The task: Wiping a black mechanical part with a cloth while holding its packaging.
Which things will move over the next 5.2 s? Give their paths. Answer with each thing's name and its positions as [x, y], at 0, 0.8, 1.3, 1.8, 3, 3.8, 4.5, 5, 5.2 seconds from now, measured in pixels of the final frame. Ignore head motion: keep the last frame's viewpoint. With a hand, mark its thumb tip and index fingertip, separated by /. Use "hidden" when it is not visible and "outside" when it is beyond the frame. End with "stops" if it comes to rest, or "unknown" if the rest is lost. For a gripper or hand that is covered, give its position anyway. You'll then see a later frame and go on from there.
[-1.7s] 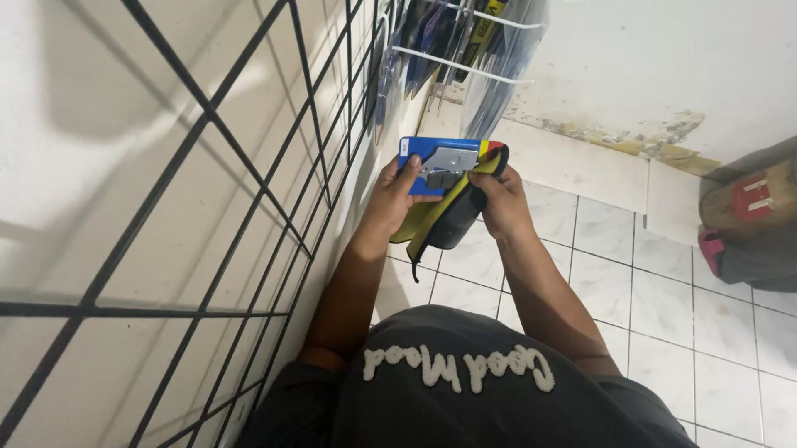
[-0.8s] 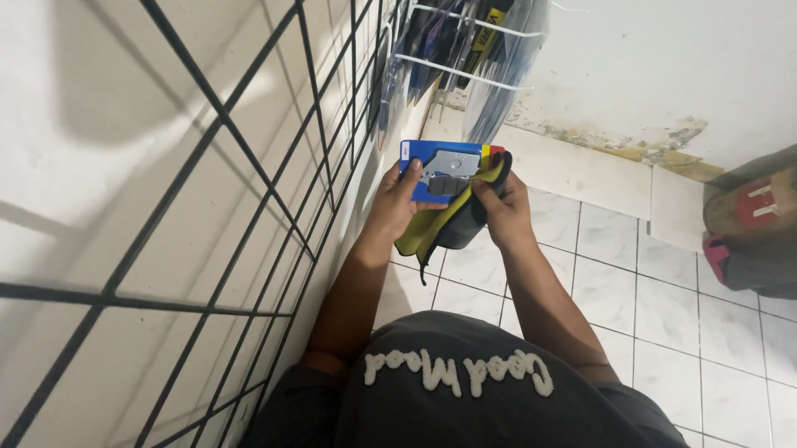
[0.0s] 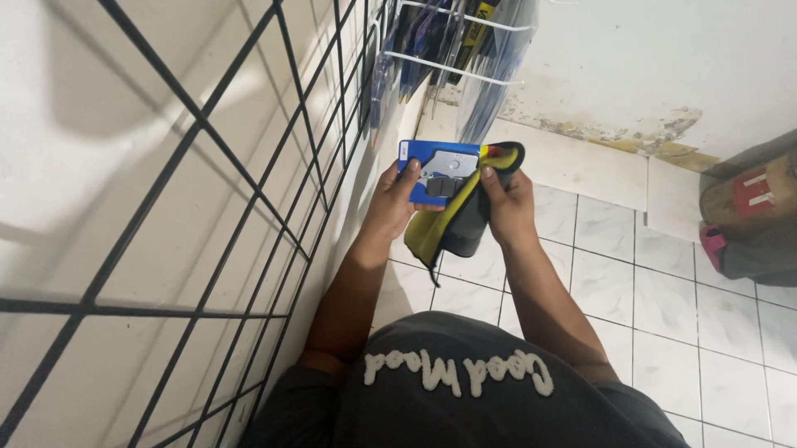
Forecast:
left hand: [414, 160]/[425, 165] [412, 158]/[423, 160] [411, 157]/[417, 162] [418, 163]/[417, 165] [420, 167]/[419, 163] [421, 166]/[420, 162] [429, 174]/[425, 170] [431, 166]/[426, 160] [443, 180]/[434, 159]
right hand: [484, 169]/[478, 171] [481, 168]/[477, 171] [476, 171]/[472, 173] [471, 170]/[468, 174] [477, 169]/[469, 177] [466, 180]/[468, 181] [488, 166]/[484, 177] [483, 171]/[479, 176] [494, 164]/[495, 170]

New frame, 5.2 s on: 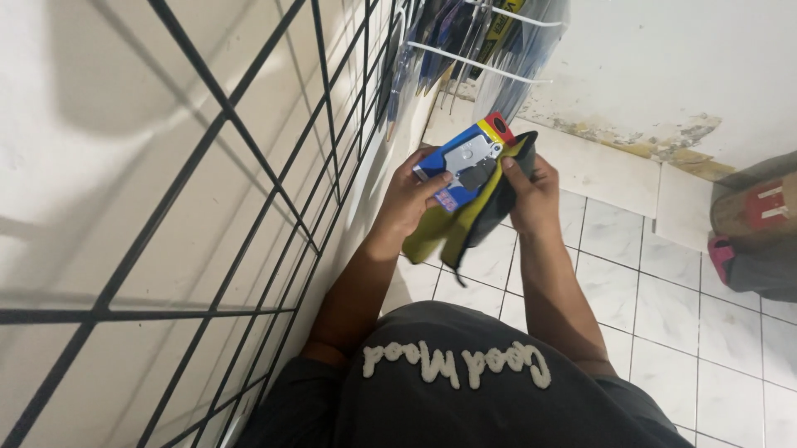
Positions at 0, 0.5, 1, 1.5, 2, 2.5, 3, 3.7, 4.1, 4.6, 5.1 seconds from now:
blue brake pad package: [463, 164] [463, 191] [464, 198] [462, 201] [464, 210] [463, 210] [462, 197] [461, 188] [462, 197] [461, 213] [462, 209]
yellow and gray cloth: [478, 212] [496, 218] [491, 205] [492, 211] [491, 211] [490, 210] [493, 207] [499, 204] [496, 203] [490, 211] [489, 211]
left hand: [454, 172]/[445, 150] [464, 190]/[464, 181] [466, 197]/[458, 192] [465, 199]/[460, 196] [468, 203]/[463, 199] [467, 203]/[464, 197] [468, 192]/[464, 193] [459, 183]/[456, 192] [465, 194]/[456, 201] [468, 205]/[465, 202] [465, 199]/[468, 192]
right hand: [506, 158]/[507, 163] [482, 170]/[492, 171] [472, 173]/[484, 169] [475, 165]/[489, 177] [468, 179]/[478, 178] [462, 181]/[474, 176] [481, 161]/[488, 166] [489, 162]/[502, 172] [479, 167]/[494, 176] [462, 186]/[479, 182] [464, 181]/[474, 171]

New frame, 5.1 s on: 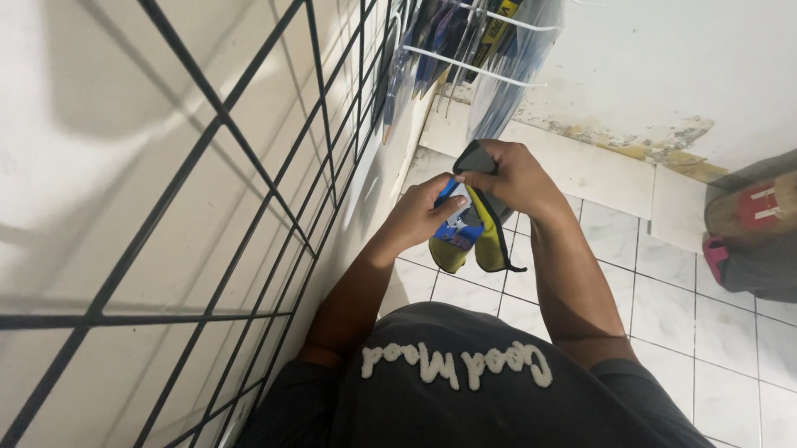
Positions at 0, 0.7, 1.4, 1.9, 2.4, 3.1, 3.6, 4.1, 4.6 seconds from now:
blue brake pad package: [460, 210] [453, 190] [463, 195] [457, 202] [454, 200] [459, 224] [459, 220] [457, 205] [459, 211]
left hand: [462, 201]/[465, 194] [453, 185]/[456, 187] [462, 191]/[458, 194] [441, 173]/[461, 172] [458, 190]/[453, 196] [465, 210]/[459, 209] [467, 207]/[463, 208] [457, 194]/[454, 205] [459, 203]/[463, 198]
right hand: [461, 183]/[471, 173] [481, 169]/[490, 166] [498, 159]/[503, 173] [490, 164]/[494, 178] [483, 165]/[487, 175] [459, 192]/[472, 188] [466, 174]/[480, 188] [481, 174]/[491, 187] [467, 191]/[476, 180]

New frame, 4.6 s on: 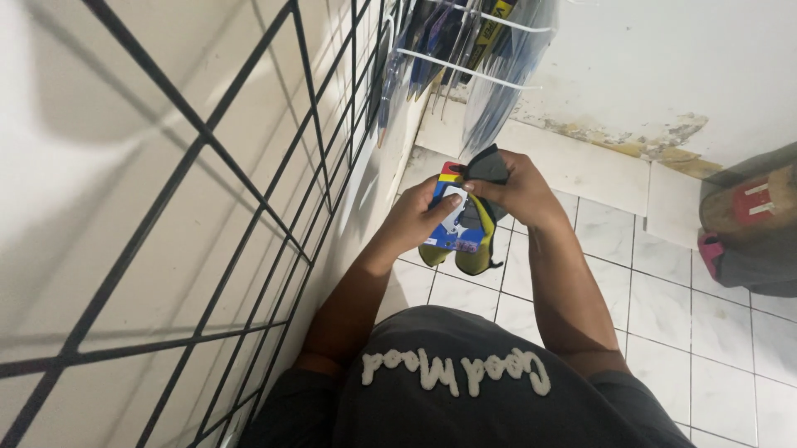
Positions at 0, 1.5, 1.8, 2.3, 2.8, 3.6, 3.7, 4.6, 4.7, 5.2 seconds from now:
blue brake pad package: [456, 209] [443, 200] [443, 200] [445, 200] [446, 199] [443, 190] stops
yellow and gray cloth: [482, 209] [475, 214] [469, 219] [473, 214] [479, 220] [477, 217] [475, 214] stops
left hand: [456, 201]/[460, 196] [447, 195]/[447, 182] [451, 195]/[443, 178] [451, 193]/[451, 175] [450, 193]/[450, 177] [437, 182]/[443, 173] stops
right hand: [465, 189]/[473, 178] [471, 186]/[470, 183] [464, 186]/[466, 176] [466, 187]/[467, 174] [473, 177]/[473, 179] [482, 171]/[479, 169] [484, 173]/[482, 170] [483, 151]/[474, 165] [483, 155]/[477, 167] [476, 175]/[475, 169]

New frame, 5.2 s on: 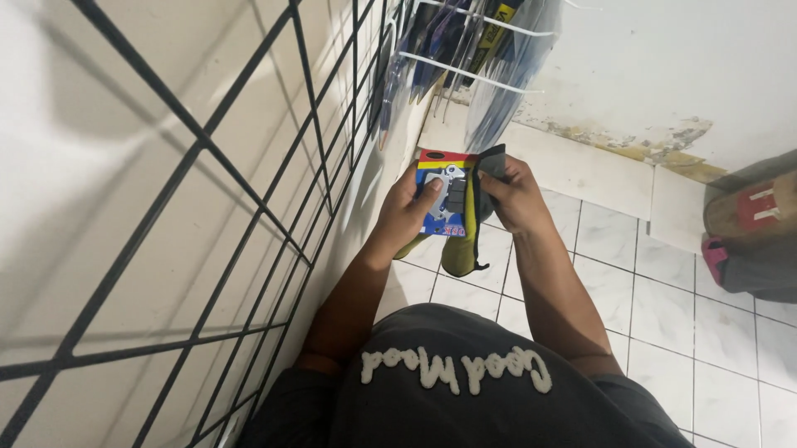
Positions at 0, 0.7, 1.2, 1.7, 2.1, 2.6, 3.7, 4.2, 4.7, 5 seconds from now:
yellow and gray cloth: [474, 212] [472, 216] [482, 204] [471, 216] [466, 221] [454, 235] [476, 219] stops
left hand: [436, 184]/[442, 177] [436, 185]/[442, 176] [450, 197]/[453, 183] [438, 187]/[440, 182] [428, 181]/[433, 177] [423, 174]/[428, 168] [441, 188]/[444, 176] stops
right hand: [476, 178]/[475, 172] [477, 180]/[478, 172] [470, 180]/[475, 170] [474, 179]/[475, 174] [470, 184]/[470, 185] [463, 200]/[464, 200] [500, 167]/[497, 170] [498, 170]/[499, 179] [498, 174]/[497, 173] [499, 176]/[495, 170]

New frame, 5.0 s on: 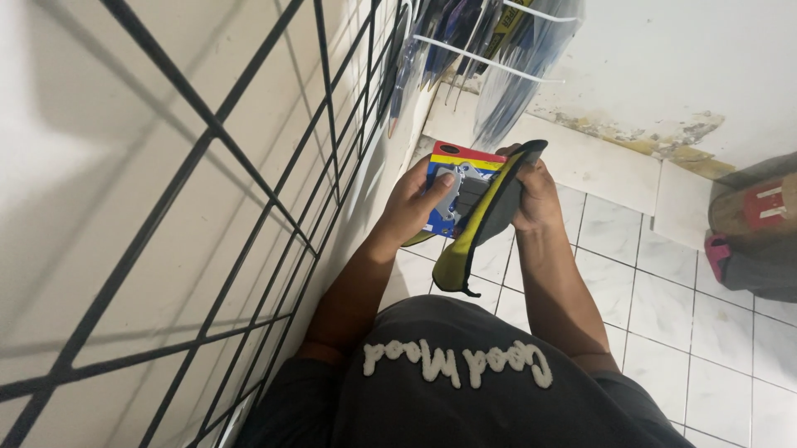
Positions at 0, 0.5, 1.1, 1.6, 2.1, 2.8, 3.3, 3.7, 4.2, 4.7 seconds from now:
yellow and gray cloth: [487, 214] [485, 216] [482, 218] [471, 225] [472, 225] [477, 218] [477, 216] [473, 217] [480, 207] [476, 215]
left hand: [451, 183]/[458, 166] [447, 181]/[454, 165] [445, 178]/[451, 163] [441, 170]/[447, 163] [441, 172]/[448, 164] [452, 183]/[458, 169] [452, 186]/[459, 163] [449, 182]/[455, 163] [452, 183]/[458, 166] [461, 193]/[462, 174]
right hand: [510, 168]/[506, 161] [508, 170]/[505, 161] [500, 180]/[498, 167] [486, 206]/[490, 194] [477, 191]/[484, 181] [491, 169]/[497, 163] [505, 155]/[503, 163] [510, 152]/[499, 164] [478, 176]/[488, 143] [478, 167]/[486, 165]

